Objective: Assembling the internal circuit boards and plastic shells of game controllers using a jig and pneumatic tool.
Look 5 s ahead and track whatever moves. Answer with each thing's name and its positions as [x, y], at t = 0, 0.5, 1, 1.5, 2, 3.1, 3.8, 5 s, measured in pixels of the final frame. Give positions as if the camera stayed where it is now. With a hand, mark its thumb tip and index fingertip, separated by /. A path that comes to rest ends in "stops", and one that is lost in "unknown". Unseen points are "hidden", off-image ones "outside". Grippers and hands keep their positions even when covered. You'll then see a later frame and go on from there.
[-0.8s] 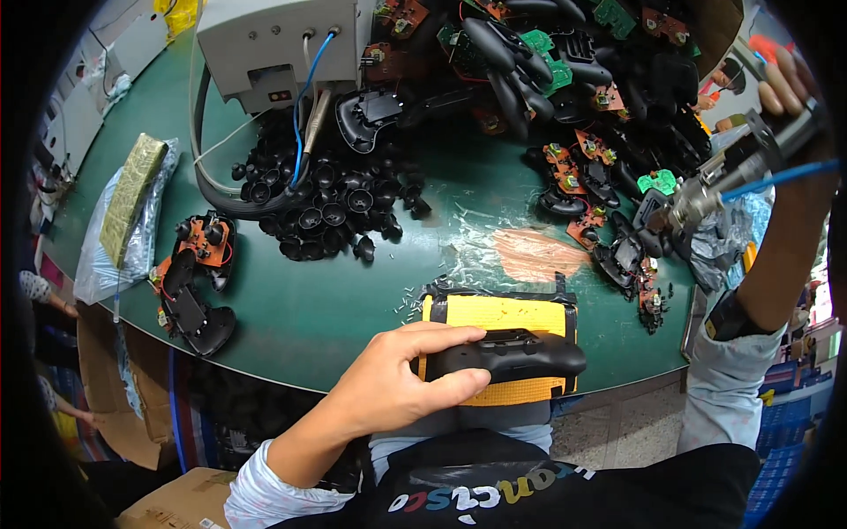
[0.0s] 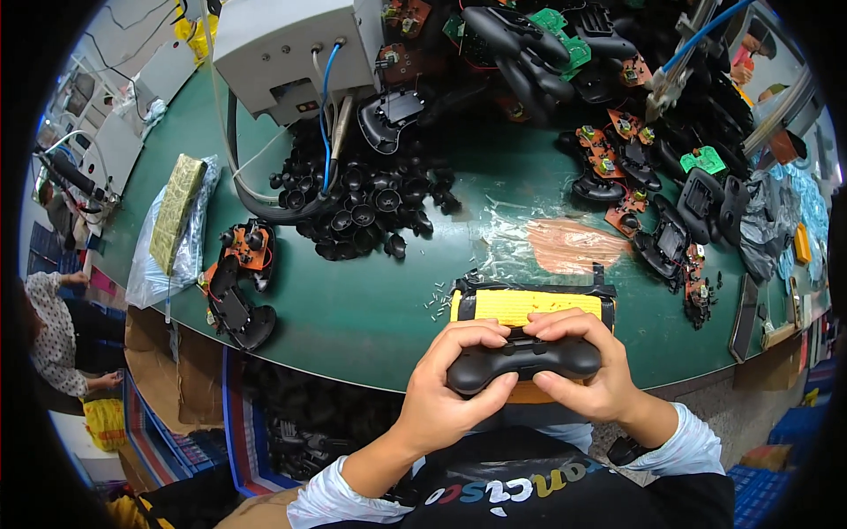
black controller shell with wired circuit board: [511, 40] [511, 40] [511, 40] [511, 40] [511, 40] [510, 49] outside outside
left hand: [509, 379]/[499, 342] [508, 368]/[493, 338] [384, 404]/[376, 372] [393, 159]/[382, 137] [397, 111]/[395, 104] [492, 90]/[478, 31] outside outside
right hand: [533, 382]/[540, 336] [534, 370]/[544, 330] [501, 425]/[487, 366] [505, 379]/[498, 366] [507, 375]/[501, 366] [500, 377]/[496, 368] [536, 348]/[529, 338] [539, 253]/[550, 186]

